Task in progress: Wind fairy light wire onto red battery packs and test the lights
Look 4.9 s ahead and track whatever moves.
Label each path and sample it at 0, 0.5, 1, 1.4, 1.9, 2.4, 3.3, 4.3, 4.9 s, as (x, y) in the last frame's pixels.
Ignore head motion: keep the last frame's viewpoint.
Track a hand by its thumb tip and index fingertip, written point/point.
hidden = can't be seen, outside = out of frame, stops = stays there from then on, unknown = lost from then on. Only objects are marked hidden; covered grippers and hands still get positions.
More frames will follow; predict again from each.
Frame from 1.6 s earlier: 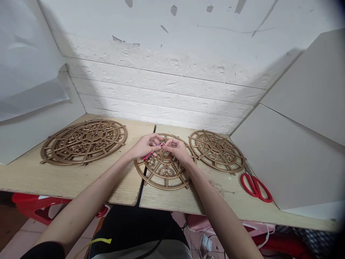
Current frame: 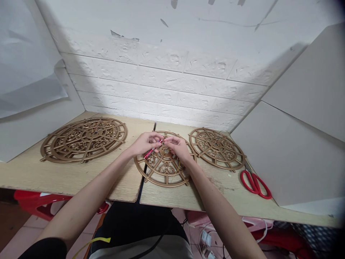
red battery pack: (152, 150) (149, 150) (157, 149) (158, 149) (158, 151) (158, 151) (158, 150) hidden (159, 141)
thin fairy light wire: (163, 142) (163, 141) (161, 148) (161, 156) (160, 154) (160, 154) (160, 155) (166, 146) (167, 147)
left hand: (164, 145)/(164, 140) (162, 142)/(161, 139) (163, 138)/(160, 137) (161, 138)/(159, 137) (161, 138)/(158, 139) (160, 138)/(159, 139) (159, 138)/(157, 139) (157, 137)/(164, 136) (167, 151)/(166, 150)
right hand: (164, 142)/(164, 142) (165, 143)/(165, 141) (161, 151)/(161, 150) (161, 160)/(161, 159) (160, 158)/(162, 158) (160, 158)/(162, 158) (159, 158)/(162, 159) (167, 148)/(166, 146) (168, 148)/(169, 149)

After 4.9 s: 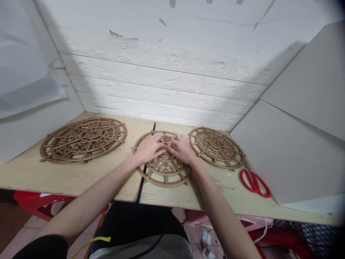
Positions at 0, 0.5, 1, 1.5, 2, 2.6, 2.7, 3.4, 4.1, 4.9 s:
thin fairy light wire: (167, 147) (167, 146) (174, 141) (171, 140) (179, 134) (186, 129) (186, 129) (187, 130) (183, 133) (173, 137)
left hand: (166, 151)/(166, 150) (166, 148)/(164, 149) (165, 146)/(164, 147) (166, 147)/(165, 148) (166, 147)/(165, 148) (166, 148)/(165, 149) (166, 148)/(166, 149) (167, 149)/(166, 150) (167, 150)/(166, 151) (165, 139)/(167, 129)
right hand: (168, 147)/(169, 148) (167, 147)/(168, 147) (174, 140)/(175, 145) (176, 138)/(172, 140) (181, 133)/(184, 128) (187, 130)/(186, 129) (187, 129)/(186, 128) (187, 129)/(188, 129) (186, 130)/(189, 130) (175, 138)/(174, 138)

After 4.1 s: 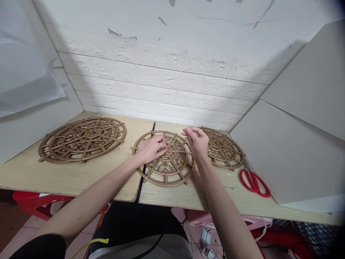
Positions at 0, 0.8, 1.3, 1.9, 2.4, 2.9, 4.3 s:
red battery pack: (160, 141) hidden hidden (159, 147) (159, 148) (159, 148) (153, 141)
thin fairy light wire: (183, 132) (173, 137) (168, 138) (167, 138) (167, 138) (168, 139) (158, 147)
left hand: (167, 150)/(166, 151) (164, 138)/(166, 129) (164, 137)/(166, 135) (165, 140)/(166, 131) (167, 141)/(165, 134) (167, 141)/(165, 136) (151, 132)/(150, 132)
right hand: (186, 129)/(188, 130) (174, 138)/(174, 138) (170, 139)/(170, 139) (169, 138)/(169, 139) (169, 139)/(169, 140) (169, 139)/(169, 141) (158, 150)/(159, 150)

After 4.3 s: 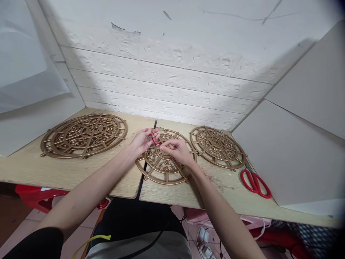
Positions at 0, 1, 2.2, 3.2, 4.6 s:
red battery pack: (154, 139) (146, 130) (162, 142) (162, 141) (160, 137)
thin fairy light wire: (160, 145) hidden (169, 143) (169, 144) (176, 136)
left hand: (152, 130)/(151, 130) (153, 127)/(155, 126) (162, 148)/(168, 149) (166, 149)/(167, 150) (169, 144)/(167, 145)
right hand: (160, 148)/(160, 148) (189, 127)/(192, 122) (174, 148)/(168, 148) (170, 145)/(171, 147) (205, 123)/(185, 121)

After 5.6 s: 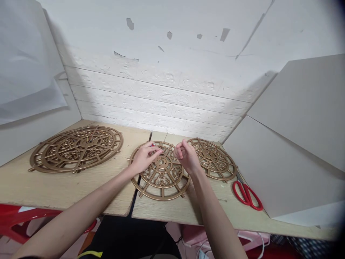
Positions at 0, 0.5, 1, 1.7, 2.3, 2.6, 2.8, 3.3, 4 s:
left hand: (162, 152)/(163, 153) (162, 154)/(161, 157) (164, 157)/(162, 161) (161, 152)/(160, 155) stops
right hand: (181, 140)/(175, 148) (160, 154)/(160, 152) (163, 152)/(162, 152) (181, 151)/(176, 146) (182, 151)/(178, 149) (182, 151)/(178, 148) (182, 151)/(179, 149) (182, 150)/(180, 149) (163, 154)/(160, 149)

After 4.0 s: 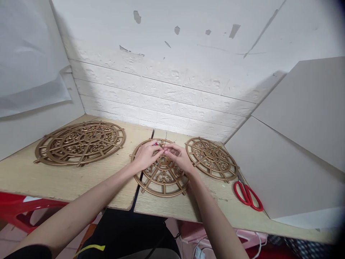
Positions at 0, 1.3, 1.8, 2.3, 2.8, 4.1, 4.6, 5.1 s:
red battery pack: (155, 145) (157, 146) (157, 145) (159, 146) (157, 153) (156, 154) (155, 153) (154, 157)
thin fairy light wire: (165, 142) (172, 142) (174, 141) (173, 140) (168, 141) (167, 144) (167, 144) (178, 142)
left hand: (164, 150)/(163, 153) (166, 153)/(167, 152) (165, 150)/(168, 148) (163, 147)/(161, 134) (165, 147)/(161, 137) (164, 145)/(162, 141) (163, 145)/(162, 141) (164, 147)/(161, 145)
right hand: (166, 151)/(163, 146) (170, 146)/(169, 146) (172, 145)/(171, 144) (172, 144)/(170, 143) (169, 146)/(168, 146) (171, 145)/(170, 147) (171, 146)/(169, 147) (179, 142)/(179, 141)

